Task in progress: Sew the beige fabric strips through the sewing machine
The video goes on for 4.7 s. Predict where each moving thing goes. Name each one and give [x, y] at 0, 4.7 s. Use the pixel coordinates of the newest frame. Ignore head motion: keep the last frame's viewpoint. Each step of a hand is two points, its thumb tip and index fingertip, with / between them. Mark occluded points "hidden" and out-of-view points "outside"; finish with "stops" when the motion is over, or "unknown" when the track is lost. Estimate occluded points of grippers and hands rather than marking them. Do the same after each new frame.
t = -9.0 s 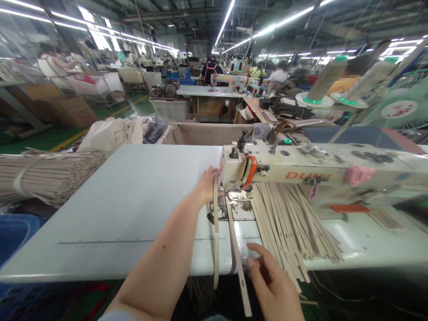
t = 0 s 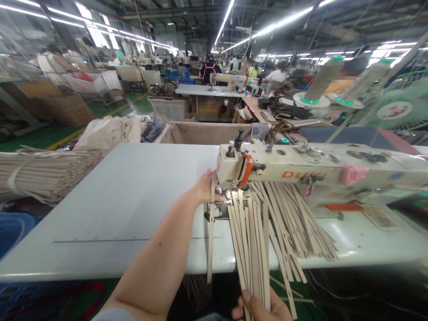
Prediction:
left hand: [221, 200]/[224, 175] [224, 182]/[227, 173]

